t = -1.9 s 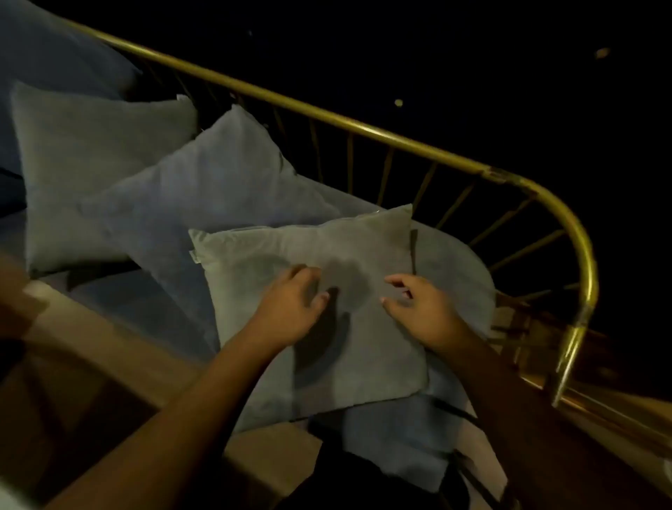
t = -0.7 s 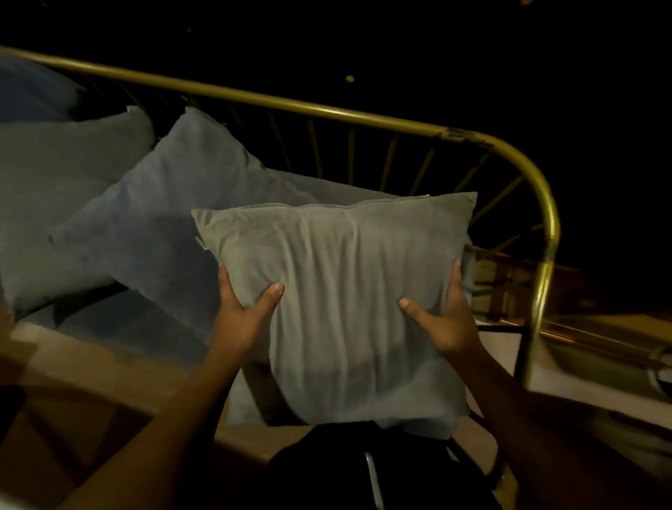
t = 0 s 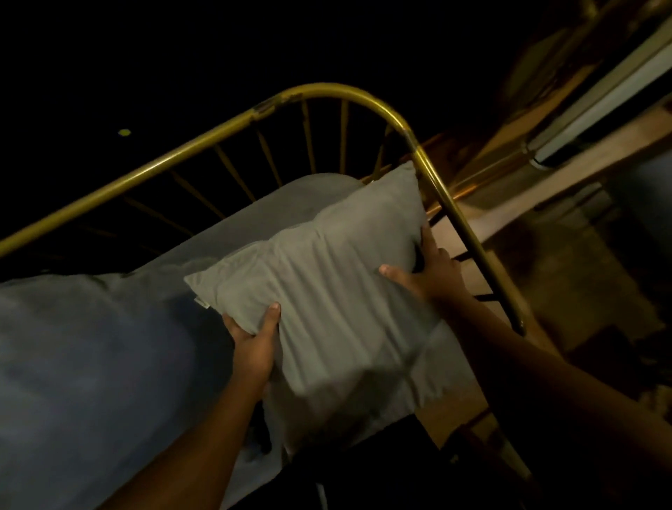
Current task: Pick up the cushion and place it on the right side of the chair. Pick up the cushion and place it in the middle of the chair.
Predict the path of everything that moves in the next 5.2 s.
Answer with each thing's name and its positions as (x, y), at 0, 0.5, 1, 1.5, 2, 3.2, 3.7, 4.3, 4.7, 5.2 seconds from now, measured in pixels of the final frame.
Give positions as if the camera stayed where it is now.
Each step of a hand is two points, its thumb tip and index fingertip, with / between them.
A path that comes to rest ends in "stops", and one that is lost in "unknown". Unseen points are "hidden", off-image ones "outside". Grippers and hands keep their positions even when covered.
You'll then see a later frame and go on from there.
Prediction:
grey-green cushion: (341, 310) (348, 306) (350, 308) (356, 315) stops
blue-grey cushion: (94, 384) (94, 384) (94, 384) (94, 384) (146, 372) (20, 276) (202, 135) (254, 159) (256, 161) (188, 252)
left hand: (275, 302)/(225, 307) (302, 297)/(253, 304) (330, 309)/(308, 281) (163, 372)/(151, 354) (42, 378)/outside outside (108, 228)/(80, 207) (206, 186)/(126, 172) (195, 204)/(167, 186) (35, 444)/(30, 417)
right hand: (376, 265)/(423, 220) (375, 271)/(405, 244) (369, 286)/(387, 250) (217, 351)/(223, 314) (147, 341)/(204, 308) (15, 277)/(80, 232) (272, 124)/(313, 74) (296, 151)/(339, 87) (289, 168)/(307, 117) (80, 393)/(88, 362)

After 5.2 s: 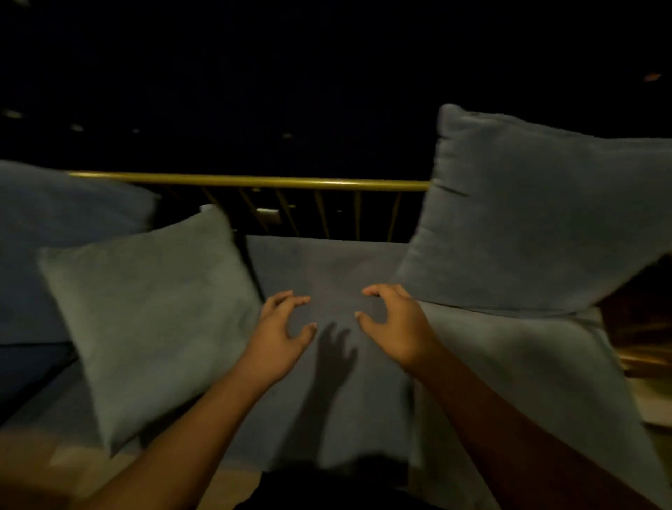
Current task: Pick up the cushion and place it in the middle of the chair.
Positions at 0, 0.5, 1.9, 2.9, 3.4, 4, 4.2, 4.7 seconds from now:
grey-green cushion: (152, 315) (152, 315) (220, 338) (207, 360) (200, 360) (206, 356) stops
blue-grey cushion: (52, 226) (52, 226) (52, 226) (52, 226) (52, 226) (12, 230) (25, 233) (38, 238)
left hand: (316, 328)/(307, 305) (110, 316)/(99, 306) (151, 309)/(136, 306) (153, 320)/(137, 303) (175, 334)/(164, 298) (2, 247)/outside outside outside
right hand: (356, 314)/(363, 296) (176, 302)/(195, 285) (255, 298)/(288, 309) (237, 327)/(276, 332) (184, 341)/(222, 312) (48, 236)/(105, 221) (59, 216)/(115, 212) (81, 206)/(125, 229)

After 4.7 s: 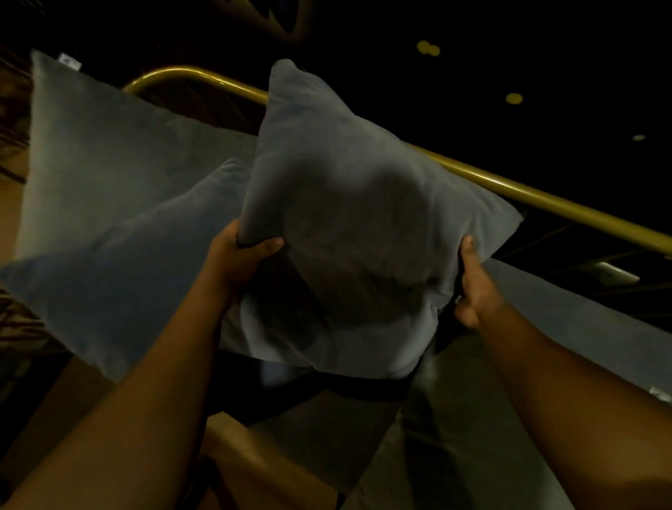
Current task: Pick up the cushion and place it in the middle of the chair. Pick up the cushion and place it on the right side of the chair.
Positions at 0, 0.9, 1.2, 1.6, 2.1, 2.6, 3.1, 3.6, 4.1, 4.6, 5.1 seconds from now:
blue-grey cushion: (352, 237) (386, 154) (611, 173) outside (642, 264) (605, 247) (604, 275) stops
blue-grey cushion: (136, 279) (136, 279) (136, 279) (136, 279) (136, 279) (136, 279) (136, 279) (136, 279) (177, 304) (178, 312) (175, 342)
left hand: (280, 242)/(266, 224) (243, 211)/(190, 157) (514, 238)/(446, 159) (657, 280)/(566, 214) (631, 303)/(543, 232) (589, 289)/(555, 250) (578, 396)/(565, 360) (315, 375)/(302, 331) (140, 267)/(129, 205) (153, 282)/(156, 239) (100, 319)/(111, 264)
right hand: (459, 229)/(450, 253) (637, 216)/(613, 198) outside outside outside outside outside (371, 387)/(390, 355) (181, 274)/(197, 252) (156, 284)/(147, 215) (137, 314)/(151, 286)

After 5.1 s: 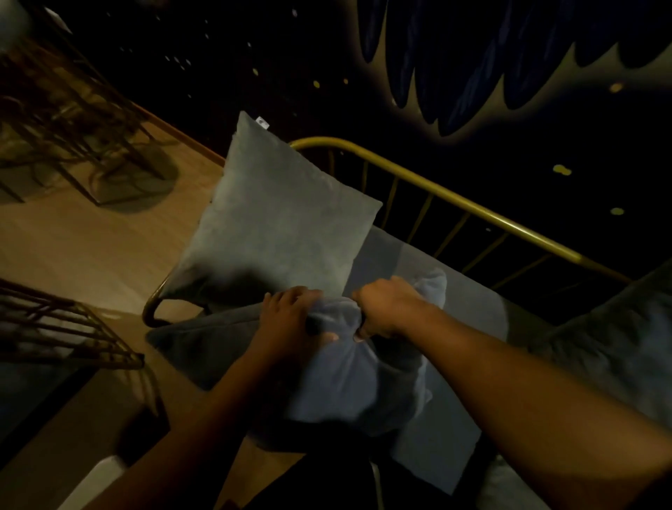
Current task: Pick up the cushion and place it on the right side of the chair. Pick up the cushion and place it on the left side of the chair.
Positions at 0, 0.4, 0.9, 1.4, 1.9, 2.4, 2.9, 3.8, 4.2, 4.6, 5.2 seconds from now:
blue-grey cushion: (320, 363) (361, 305) (464, 307) (577, 322) (622, 400) (630, 423) (630, 423) hidden hidden hidden hidden
grey-green cushion: (275, 226) (275, 226) (275, 226) (275, 226) (275, 226) (275, 226) (275, 226) (298, 208) (296, 228) (318, 269) (291, 279)
left hand: (343, 331)/(320, 287) (334, 300)/(289, 248) (366, 291)/(377, 297) (524, 314)/(514, 319) outside/(595, 428) (616, 444)/(606, 420) (327, 264)/(321, 260) (266, 207)/(260, 211) (241, 207)/(244, 214) (255, 257)/(241, 244) (278, 301)/(248, 271)
right hand: (351, 331)/(354, 310) (405, 314)/(429, 309) outside outside outside outside (385, 293)/(393, 285) (341, 228)/(349, 249) (376, 238)/(360, 254) (355, 293)/(371, 305) (312, 320)/(346, 303)

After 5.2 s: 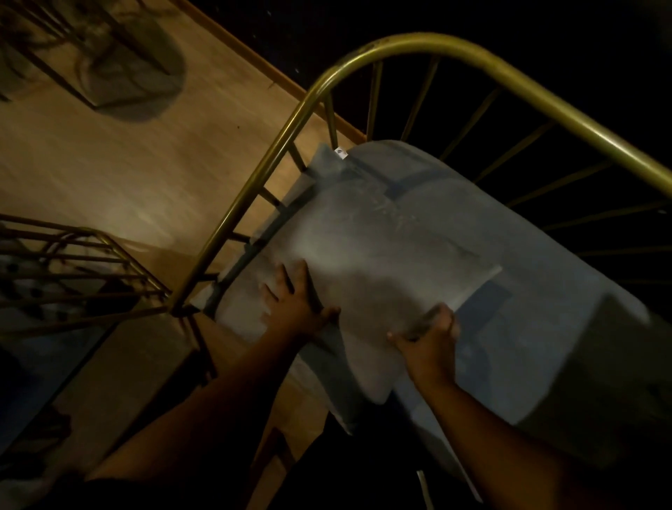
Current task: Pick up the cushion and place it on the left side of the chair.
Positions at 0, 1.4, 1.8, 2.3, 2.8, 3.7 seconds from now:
blue-grey cushion: hidden outside outside outside (578, 194) (461, 138)
grey-green cushion: (357, 273) (637, 444) stops
left hand: (340, 307)/(298, 259) outside outside outside outside/(541, 120) (433, 145)/(387, 99)
right hand: (384, 335)/(429, 308) outside outside outside outside (541, 224)/(591, 208)

